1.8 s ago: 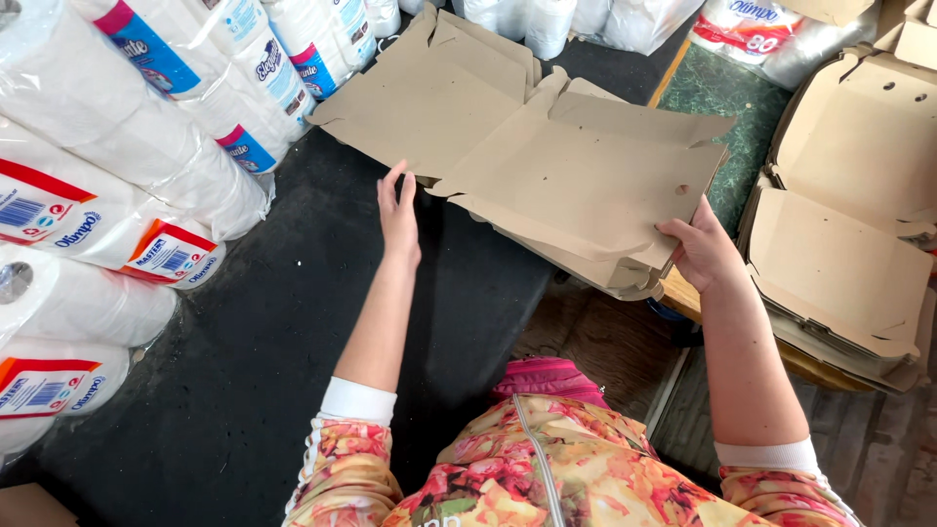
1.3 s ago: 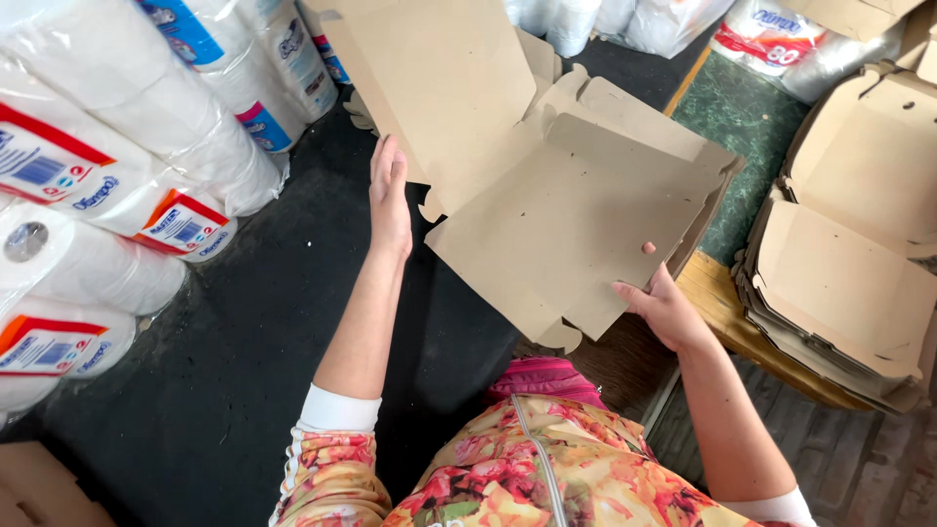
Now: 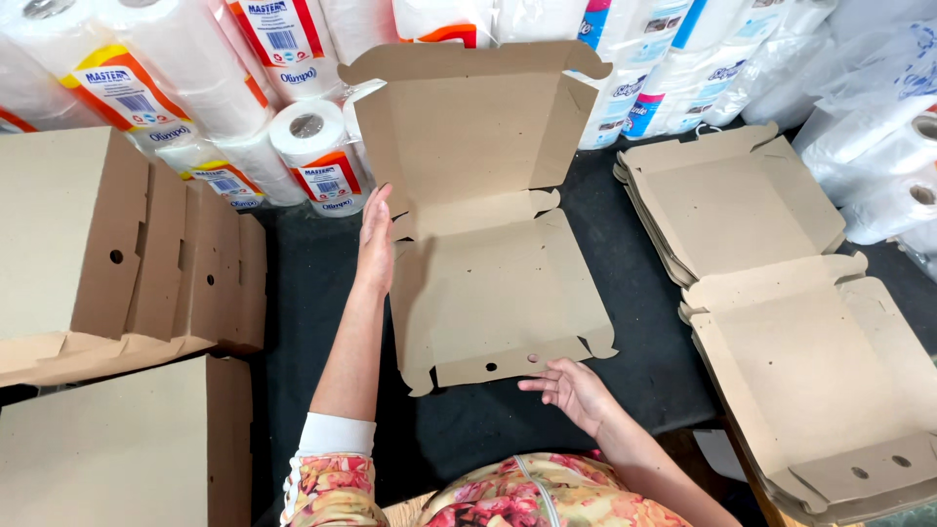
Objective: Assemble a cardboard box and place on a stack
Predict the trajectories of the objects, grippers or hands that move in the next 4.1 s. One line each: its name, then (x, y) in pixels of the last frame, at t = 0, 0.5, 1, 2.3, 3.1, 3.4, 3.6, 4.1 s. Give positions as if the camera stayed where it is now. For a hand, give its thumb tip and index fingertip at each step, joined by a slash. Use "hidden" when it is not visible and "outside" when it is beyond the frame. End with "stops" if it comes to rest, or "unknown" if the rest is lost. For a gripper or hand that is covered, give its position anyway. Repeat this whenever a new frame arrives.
brown cardboard pizza box: (483, 212) (479, 215) (479, 221) (475, 223) stops
left hand: (380, 201)/(387, 182) (491, 393)/(498, 346) (459, 345)/(458, 346) (454, 345)/(452, 343) (423, 349)/(413, 322) (363, 392)/(364, 347) (408, 372)/(410, 367) (440, 353)/(441, 353)
right hand: (549, 361)/(529, 358) (547, 353)/(537, 369) (633, 332)/(611, 311) (559, 331)/(560, 324) (492, 358)/(491, 339) (490, 345)/(493, 342) stops

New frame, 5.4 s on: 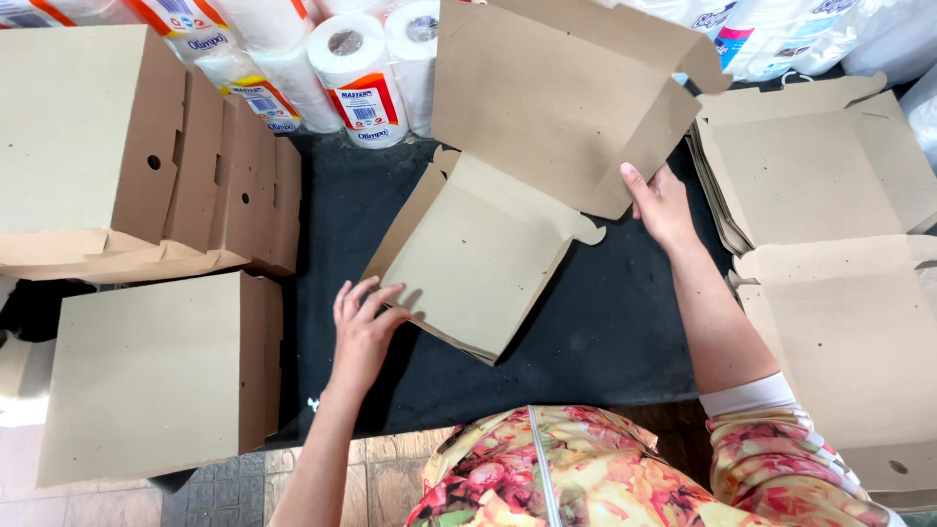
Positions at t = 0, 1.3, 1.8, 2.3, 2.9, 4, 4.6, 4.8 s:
brown cardboard pizza box: (520, 190) (599, 205) (593, 208) (591, 195) (597, 192) (484, 225) stops
left hand: (412, 320)/(410, 318) (508, 284)/(515, 272) (508, 285)/(515, 271) (509, 280)/(516, 268) (508, 280)/(516, 271) (407, 302)/(412, 308) (513, 308)/(527, 276) (521, 282)/(520, 260)
right hand: (620, 167)/(635, 168) (638, 297)/(651, 280) (588, 268)/(583, 280) (568, 258)/(567, 278) (551, 253)/(561, 279) (728, 259)/(685, 247) (667, 260)/(664, 241) (695, 263)/(685, 248)

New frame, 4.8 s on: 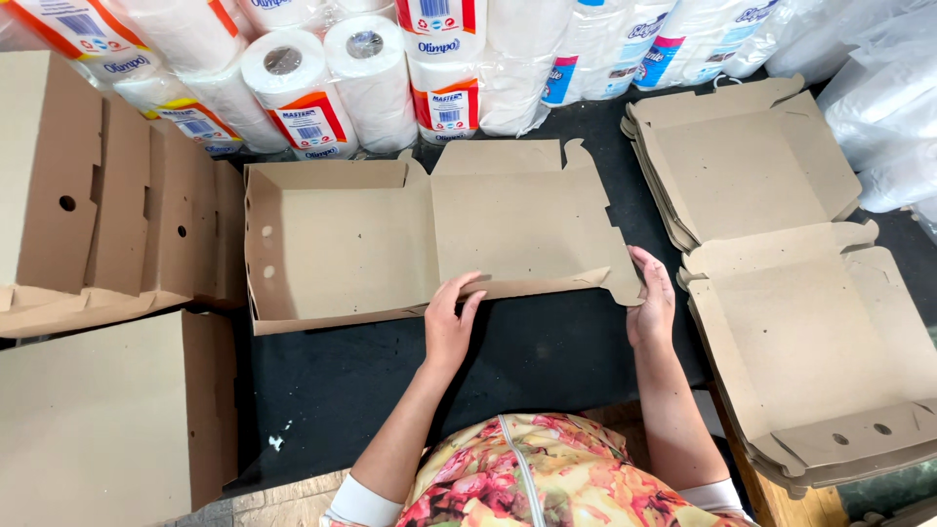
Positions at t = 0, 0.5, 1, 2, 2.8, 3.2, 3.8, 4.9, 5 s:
brown cardboard pizza box: (439, 234) (435, 230) (434, 231) (445, 237) (454, 231) (446, 199) (414, 204) (426, 215) (426, 222)
left hand: (485, 293)/(482, 271) (483, 286)/(480, 272) (486, 289)/(486, 278) (495, 294)/(491, 293) (470, 56)/(497, 110) (240, 36)/(379, 45) (195, 325)/(264, 213) (373, 316)/(324, 300) (405, 314)/(416, 281)
right hand: (650, 261)/(640, 246) (630, 274)/(639, 267) (621, 265)/(624, 265) (611, 260)/(611, 246) (631, 264)/(641, 215) (669, 247)/(683, 203) (503, 333)/(498, 330) (531, 273)/(521, 280) (531, 274)/(520, 281)

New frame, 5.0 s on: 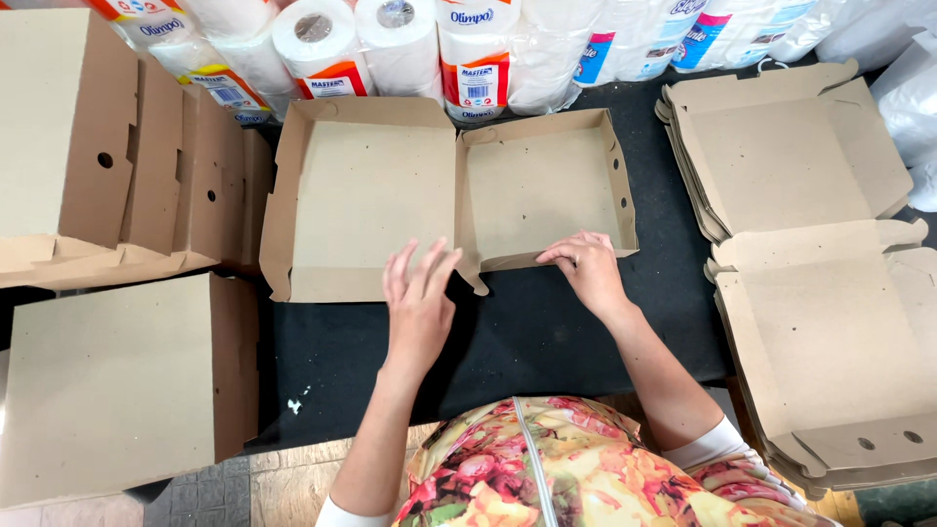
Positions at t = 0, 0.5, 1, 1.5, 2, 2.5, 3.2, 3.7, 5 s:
brown cardboard pizza box: (451, 198) (456, 193) (458, 187) (534, 190) (562, 180) (556, 180) (552, 176) (557, 174) (550, 189)
left hand: (426, 288)/(439, 254) (469, 263)/(464, 265) (487, 249)/(483, 256) (472, 302)/(480, 263) (469, 292)/(479, 272) (379, 280)/(386, 270) (407, 267)/(399, 270) (417, 266)/(410, 267) (477, 197)/(449, 108)
right hand: (554, 256)/(542, 262) (554, 256)/(543, 261) (551, 254)/(541, 259) (635, 242)/(622, 249) (543, 291)/(541, 292) (514, 273)/(514, 266) (511, 248)/(508, 245) (509, 253)/(506, 250) (652, 236)/(662, 229)

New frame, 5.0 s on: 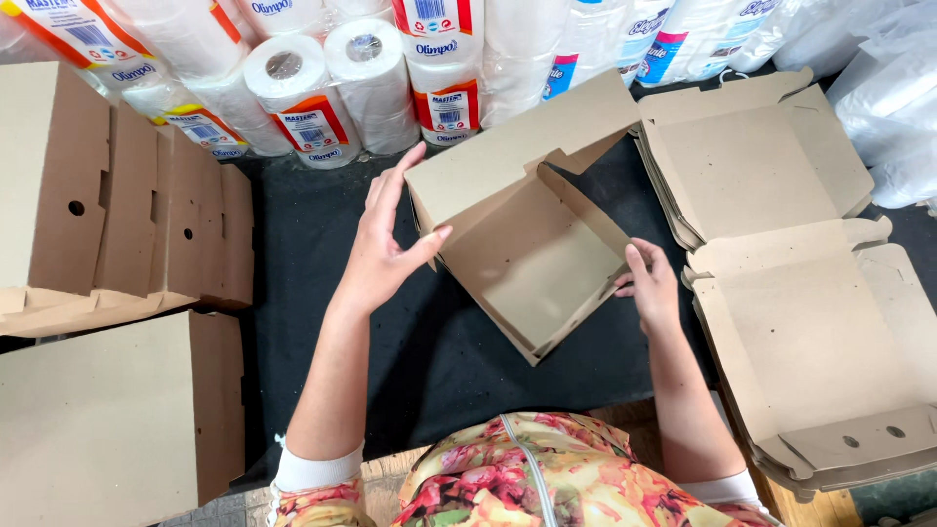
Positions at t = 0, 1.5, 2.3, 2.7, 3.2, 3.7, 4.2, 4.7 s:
brown cardboard pizza box: (524, 212) (484, 225) (432, 237) (265, 349) (86, 451) (69, 440) stops
left hand: (448, 229)/(414, 146) (413, 288)/(407, 277) (378, 365)/(340, 320) (277, 509)/(204, 486) outside outside (389, 341)/(393, 328) (626, 279)/(629, 269)
right hand: (629, 251)/(639, 242) (564, 267)/(568, 255) (553, 262)/(545, 245) (453, 281)/(407, 267) (399, 314)/(379, 305) (434, 311)/(416, 300) (519, 301)/(505, 290) (725, 350)/(728, 329)

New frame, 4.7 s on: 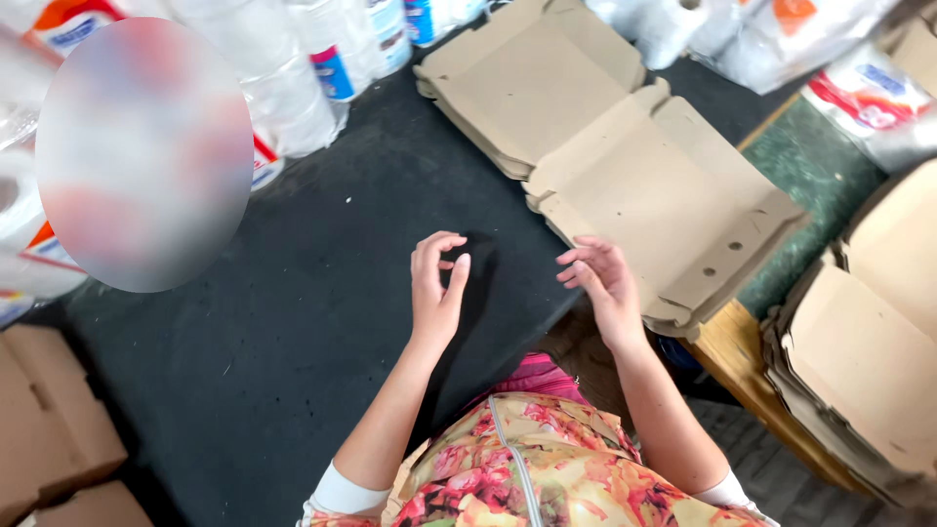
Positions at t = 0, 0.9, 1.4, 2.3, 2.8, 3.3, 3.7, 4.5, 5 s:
flat cardboard box blank: (608, 154) (608, 154) (606, 144) (620, 137) (684, 121) (668, 188) (528, 167) (310, 218) (293, 191)
left hand: (459, 252)/(460, 240) (602, 277)/(618, 259) (611, 253)/(630, 254) (597, 212)/(583, 177) (485, 120)/(470, 99) (457, 144)/(463, 142) (361, 154)/(363, 145) (107, 218)/(118, 218) (138, 190)/(48, 172)
right hand: (574, 266)/(569, 246) (757, 337)/(765, 321) (747, 330)/(754, 314) (737, 248)/(733, 230) (811, 231)/(824, 205) (889, 345)/(895, 302) (681, 303)/(676, 283) (472, 281)/(475, 297) (451, 291)/(454, 298)

